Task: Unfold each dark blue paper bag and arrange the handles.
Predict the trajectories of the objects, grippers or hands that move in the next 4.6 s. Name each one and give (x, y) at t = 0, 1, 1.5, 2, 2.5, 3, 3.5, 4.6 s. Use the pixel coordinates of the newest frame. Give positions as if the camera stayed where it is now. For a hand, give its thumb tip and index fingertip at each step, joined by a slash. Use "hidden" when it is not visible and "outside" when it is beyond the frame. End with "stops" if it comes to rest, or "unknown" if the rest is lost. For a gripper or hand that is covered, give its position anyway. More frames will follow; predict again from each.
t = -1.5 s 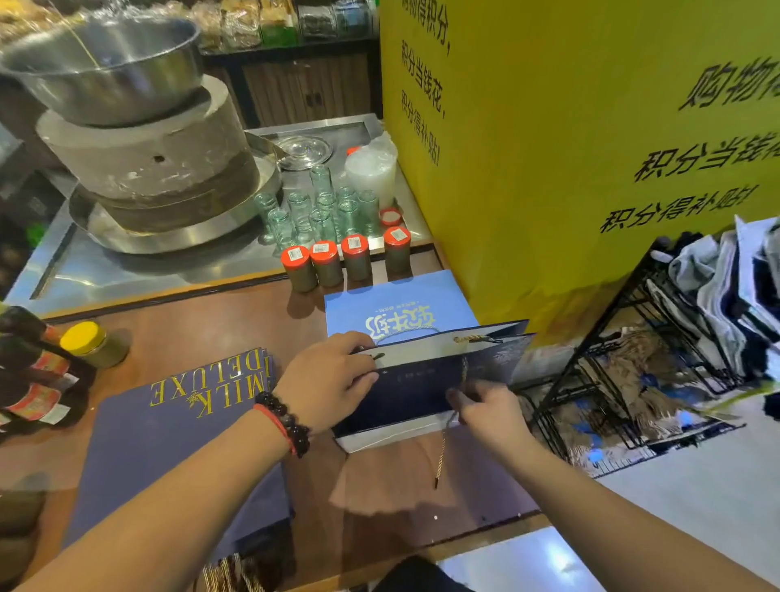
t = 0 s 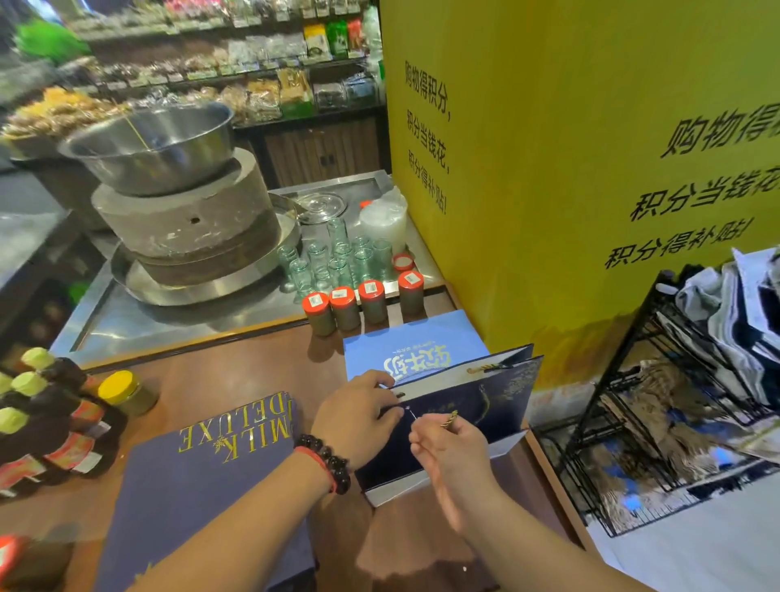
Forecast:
dark blue paper bag with gold rope handles: (448, 417) (454, 421) (454, 447) (450, 451) (462, 439) (455, 435) (449, 441) (453, 425)
left hand: (401, 400)/(400, 407) (414, 411)/(407, 410) (414, 432)/(409, 435) (410, 438)/(404, 441) (403, 436)/(401, 442) (401, 424)/(400, 426) (399, 433)/(404, 422) (402, 445)/(405, 441)
right hand: (415, 425)/(415, 425) (428, 440)/(416, 445) (423, 409)/(440, 425) (440, 387)/(442, 401) (403, 472)/(401, 465) (404, 500)/(417, 509) (466, 370)/(460, 365) (503, 412)/(498, 410)

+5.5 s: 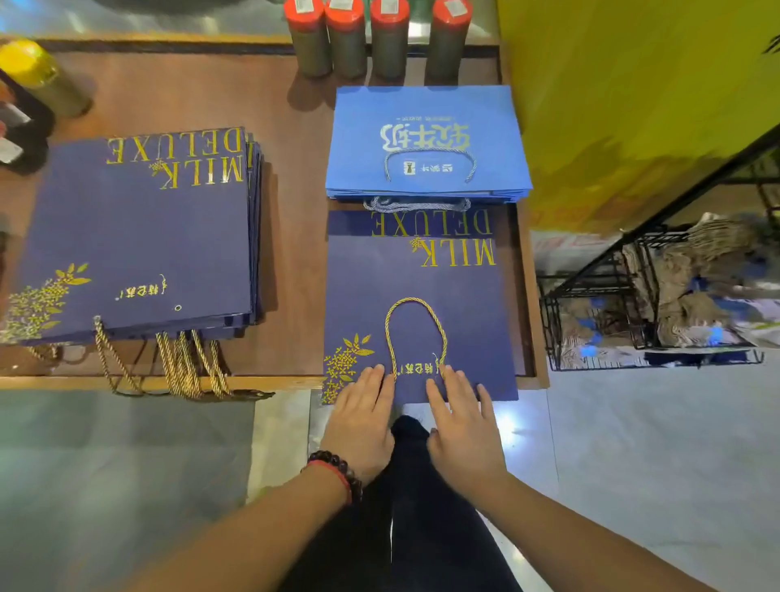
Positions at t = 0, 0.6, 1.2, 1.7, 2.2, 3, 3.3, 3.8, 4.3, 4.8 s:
dark blue paper bag with gold rope handles: (417, 305) (418, 304) (414, 307) (423, 327) (438, 240) (425, 154) (426, 148) (425, 145) (441, 144) (441, 144)
left hand: (382, 443)/(385, 392) (352, 435)/(385, 386) (353, 400)/(347, 368) (322, 395)/(331, 377) (332, 333)/(329, 302) (367, 184)/(350, 167) (375, 181)/(356, 159) (364, 188)/(352, 167) (198, 217)/(189, 199) (50, 281)/(44, 257)
right hand: (439, 440)/(435, 391) (450, 458)/(436, 402) (485, 401)/(496, 372) (510, 375)/(510, 376) (544, 311)/(556, 309) (505, 171)/(521, 175) (495, 176)/(518, 177) (493, 179)/(511, 163) (302, 220)/(308, 208) (208, 262)/(226, 239)

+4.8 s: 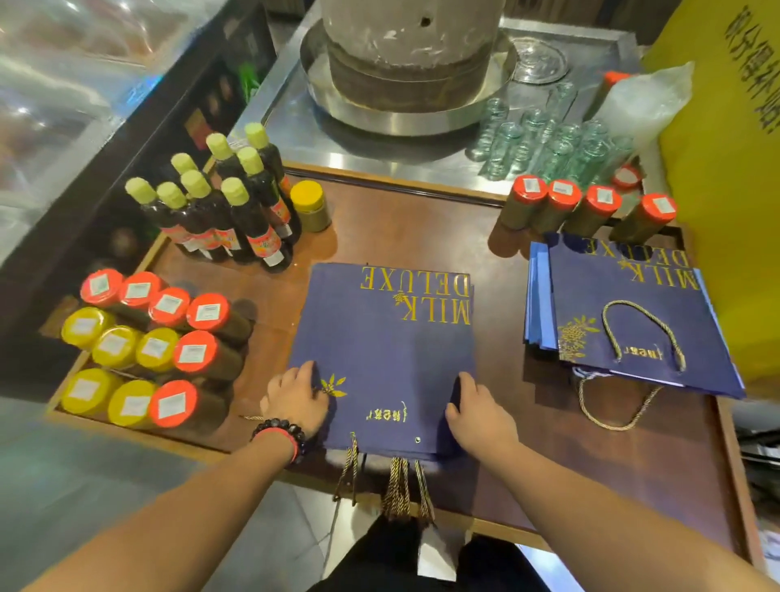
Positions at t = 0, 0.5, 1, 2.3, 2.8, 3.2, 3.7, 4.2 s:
dark blue paper bag with gold rope handles: (384, 354) (444, 381) (570, 482) (708, 549) (718, 517) (693, 492) (726, 508) (725, 509)
left hand: (320, 391)/(312, 364) (403, 459)/(383, 365) (575, 562)/(528, 457) (710, 467)/(654, 478) (691, 460)/(749, 453) (677, 440)/(733, 433) outside outside
right hand: (451, 400)/(460, 378) (516, 403)/(520, 383) (685, 518)/(670, 503) outside outside outside outside outside

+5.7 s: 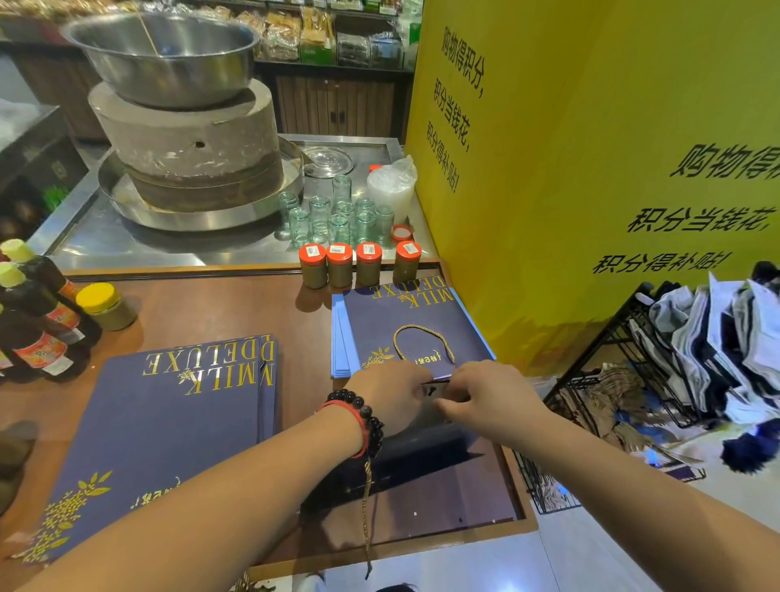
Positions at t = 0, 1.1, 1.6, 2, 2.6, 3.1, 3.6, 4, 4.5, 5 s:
dark blue paper bag with gold rope handles: (408, 446) (398, 439) (382, 426) (386, 425) (389, 419) (398, 420) (396, 417) (390, 431) (388, 435) (386, 437)
left hand: (418, 379)/(422, 391) (394, 367)/(401, 365) (349, 430)/(345, 422) (347, 409)/(349, 407) (337, 400)/(356, 386) (383, 395)/(379, 400) (386, 394)/(388, 389) (416, 391)/(414, 395) (419, 389)/(423, 389) (419, 392)/(428, 391)
right hand: (432, 397)/(452, 404) (449, 400)/(452, 413) (457, 376)/(449, 368) (371, 455)/(370, 435) (441, 526)/(436, 535) (506, 474)/(505, 471) (526, 457)/(517, 449) (435, 423)/(438, 419) (438, 410)/(438, 400) (433, 407)/(435, 401)

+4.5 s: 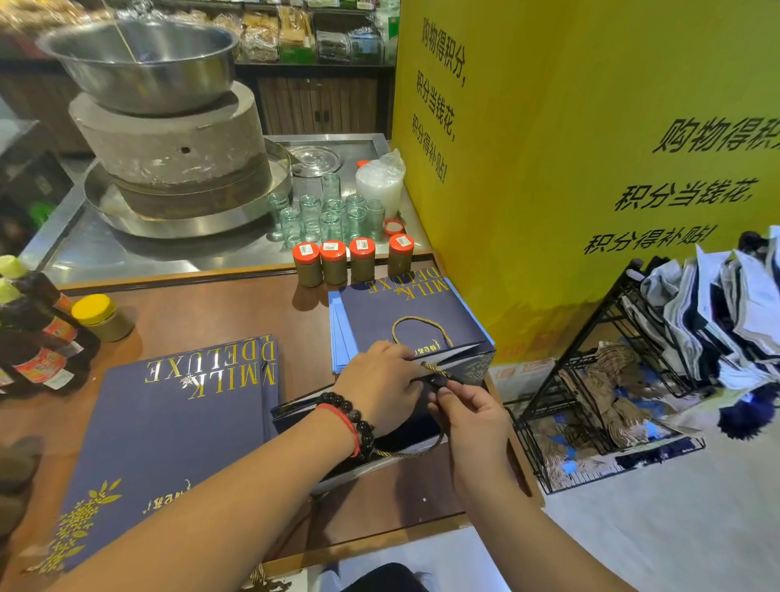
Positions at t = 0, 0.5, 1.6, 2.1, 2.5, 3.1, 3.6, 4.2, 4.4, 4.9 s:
dark blue paper bag with gold rope handles: (392, 421) (391, 424) (385, 420) (381, 417) (394, 401) (392, 399) (385, 395) (382, 393) (385, 395) (389, 401)
left hand: (420, 374)/(424, 374) (420, 377)/(429, 376) (435, 403)/(426, 388) (431, 408)/(422, 403) (422, 401)/(418, 397) (412, 371)/(411, 370) (353, 387)/(364, 360) (322, 381)/(336, 362) (340, 375)/(350, 362) (339, 370)/(333, 354)
right hand: (440, 394)/(439, 384) (435, 392)/(437, 385) (447, 362)/(438, 370) (443, 362)/(441, 380) (459, 367)/(449, 383) (478, 343)/(471, 355) (459, 352)/(454, 346) (456, 368)/(448, 336) (463, 358)/(451, 344) (394, 350)/(397, 358)

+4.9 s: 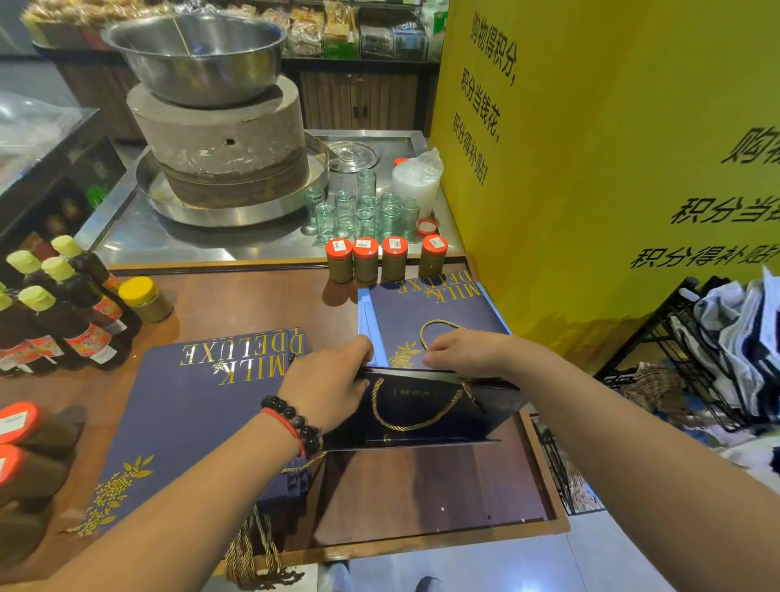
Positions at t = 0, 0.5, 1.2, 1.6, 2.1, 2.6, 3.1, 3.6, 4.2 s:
dark blue paper bag with gold rope handles: (417, 409) (418, 398) (416, 389) (417, 393) (419, 386) (407, 397) (466, 426) (454, 466) (449, 464)
left hand: (369, 372)/(363, 356) (367, 374)/(362, 368) (368, 360)/(364, 350) (369, 356)/(364, 349) (367, 344)/(361, 341) (376, 356)/(370, 349) (423, 413)/(415, 413) outside/(426, 574) outside/(437, 558)
right hand: (425, 356)/(427, 365) (504, 303)/(506, 290) (391, 470)/(391, 438) (394, 478)/(396, 462) (351, 521)/(340, 460) (470, 385)/(463, 337) (542, 417)/(531, 412) (532, 559)/(519, 542) outside/(466, 558)

